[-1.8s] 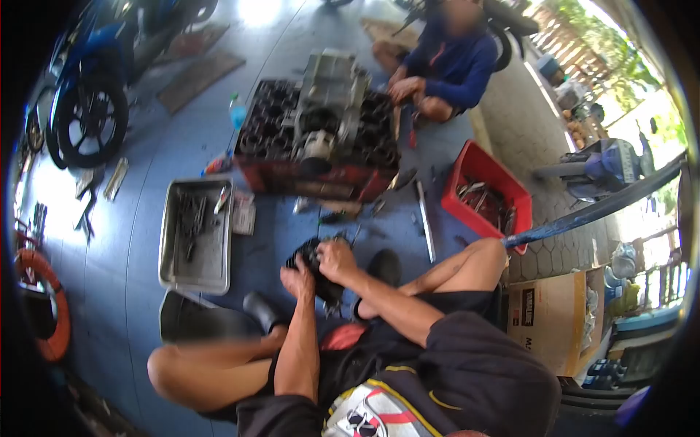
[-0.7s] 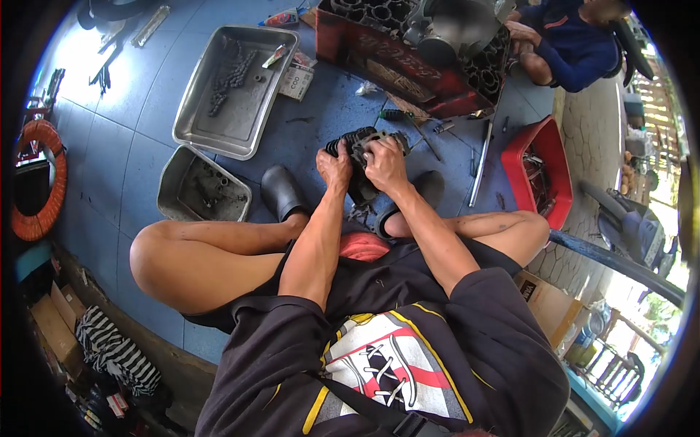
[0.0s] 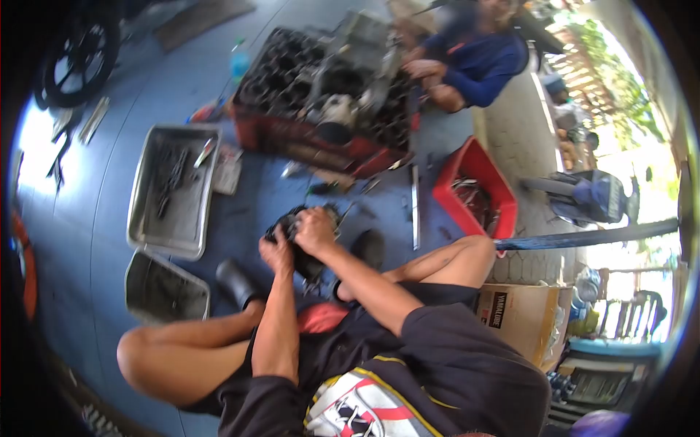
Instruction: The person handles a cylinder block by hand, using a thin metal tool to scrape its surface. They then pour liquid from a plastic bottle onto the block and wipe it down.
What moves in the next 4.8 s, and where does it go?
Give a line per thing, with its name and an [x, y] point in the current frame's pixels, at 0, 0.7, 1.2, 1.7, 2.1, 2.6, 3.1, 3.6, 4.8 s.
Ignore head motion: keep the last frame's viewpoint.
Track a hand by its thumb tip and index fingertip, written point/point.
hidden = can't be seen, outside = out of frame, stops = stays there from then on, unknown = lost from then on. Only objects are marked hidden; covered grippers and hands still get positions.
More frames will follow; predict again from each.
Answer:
left hand: [282, 224]/[275, 234] [282, 221]/[273, 232] [278, 226]/[269, 238] [275, 224]/[266, 236] [276, 226]/[265, 238] [276, 225]/[267, 235] [272, 220]/[265, 234] [266, 224]/[262, 238] [290, 214]/[285, 213]
right hand: [298, 225]/[299, 221] [305, 222]/[304, 216] [296, 221]/[295, 215] [295, 224]/[294, 222] [296, 225]/[295, 222] [296, 224]/[295, 219] [296, 230]/[293, 227] [318, 234]/[315, 230] [325, 233]/[320, 229]

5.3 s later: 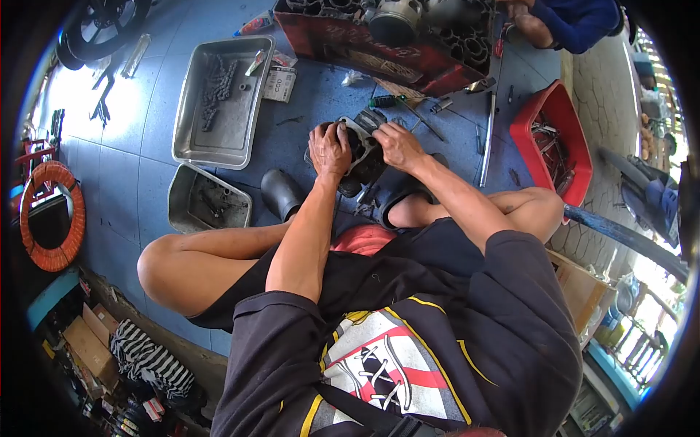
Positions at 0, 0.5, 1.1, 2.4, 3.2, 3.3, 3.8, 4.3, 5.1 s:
finned engine cylinder block: [359, 149] [358, 145] [353, 150] [339, 146] [341, 131] [340, 134] [335, 129] stops
thin metal scraper blade: [371, 139] hidden hidden [388, 155] [397, 151] [392, 137] [363, 150] [345, 119] [347, 123]
left hand: [343, 127]/[340, 125] [345, 126]/[337, 124] [365, 142]/[359, 132] [337, 157]/[337, 128] [340, 117]/[317, 119] [326, 124]/[326, 126] [310, 114]/[292, 118] [311, 119]/[296, 120] [310, 117]/[300, 120]
right hand: [385, 143]/[378, 139] [373, 161]/[374, 156] [363, 171]/[365, 165] [387, 155]/[397, 137] [394, 141]/[403, 127] [390, 147]/[408, 120] [359, 146]/[361, 143] [359, 124]/[350, 117] [358, 132]/[347, 123]

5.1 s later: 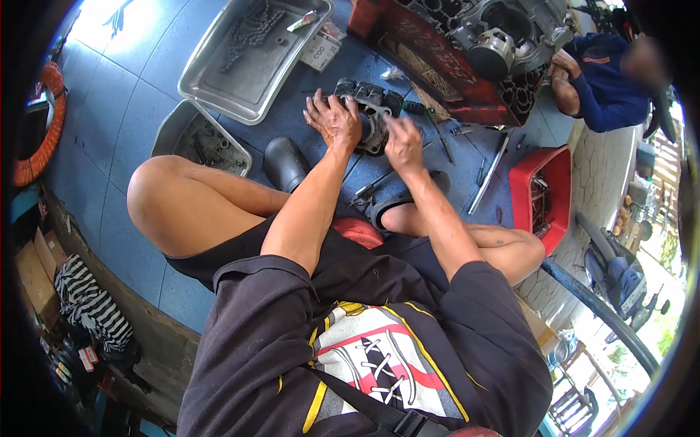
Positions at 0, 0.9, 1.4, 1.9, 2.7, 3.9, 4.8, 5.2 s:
left hand: [349, 98]/[335, 96] [349, 96]/[334, 97] [350, 96]/[335, 97] [350, 95]/[335, 95] [352, 98]/[332, 97] [364, 99]/[349, 97] [361, 97]/[347, 97] [358, 99]/[343, 98]
right hand: [391, 130]/[385, 118] [394, 137]/[389, 126] [390, 131]/[385, 119] [391, 122]/[388, 107] [379, 152]/[375, 137] [387, 138]/[384, 124] [390, 156]/[385, 145] [402, 132]/[400, 122]

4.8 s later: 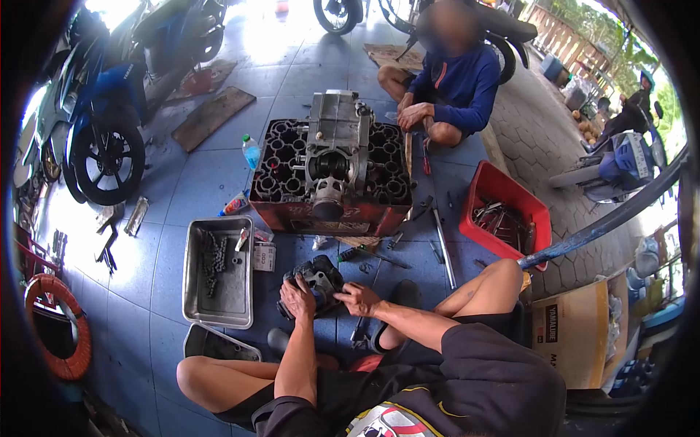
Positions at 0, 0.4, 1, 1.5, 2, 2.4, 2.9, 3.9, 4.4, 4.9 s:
thin metal scraper blade: hidden hidden [329, 285] [333, 283] [335, 291] [334, 293] [335, 282] [320, 271] [312, 266] [320, 283]
left hand: [298, 276]/[292, 280] [300, 277]/[293, 282] [297, 275]/[293, 282] [290, 279]/[289, 289] [290, 277]/[287, 287] [290, 279]/[287, 289] [278, 289]/[279, 298] [286, 295]/[285, 301] stops
right hand: [345, 301]/[336, 295] [336, 281]/[329, 276] [337, 293]/[329, 285] [342, 292]/[332, 286] [342, 295]/[331, 289] [344, 303]/[334, 293] [342, 288]/[335, 281] [325, 266]/[322, 262] [320, 270]/[311, 266] [333, 285]/[321, 280]

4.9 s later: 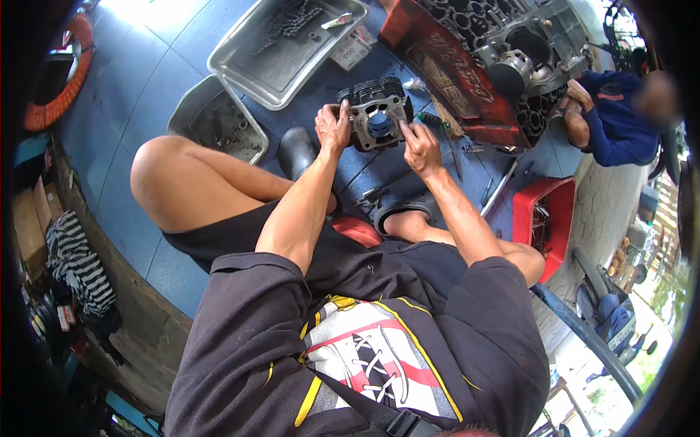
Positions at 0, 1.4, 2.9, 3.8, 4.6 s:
finned engine cylinder block: [376, 115] [389, 119] hidden [395, 123] [395, 125]
thin metal scraper blade: [398, 123] [426, 147] hidden hidden hidden
left hand: [346, 105]/[337, 111] [395, 157]/[379, 150] unknown
right hand: [409, 137]/[402, 122] [422, 151]/[428, 143] [418, 138]/[417, 136] [416, 138]/[416, 136] [397, 158]/[400, 153]

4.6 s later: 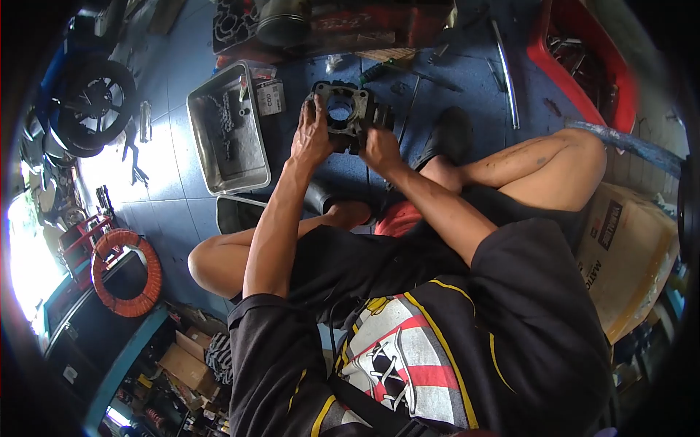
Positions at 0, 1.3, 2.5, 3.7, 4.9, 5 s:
finned engine cylinder block: [342, 115] [323, 124] stops
thin metal scraper blade: hidden [330, 163] hidden [205, 65] hidden hidden
left hand: [345, 140]/[314, 95] [238, 175]/[207, 132] [143, 290]/[118, 259] [125, 271]/[113, 250] [144, 271]/[126, 248] [147, 254]/[147, 238]
right hand: [364, 141]/[364, 134] [336, 168]/[329, 154] [229, 95]/[232, 86] [211, 48]/[210, 41] [209, 57]/[210, 51] [207, 64]/[208, 58]

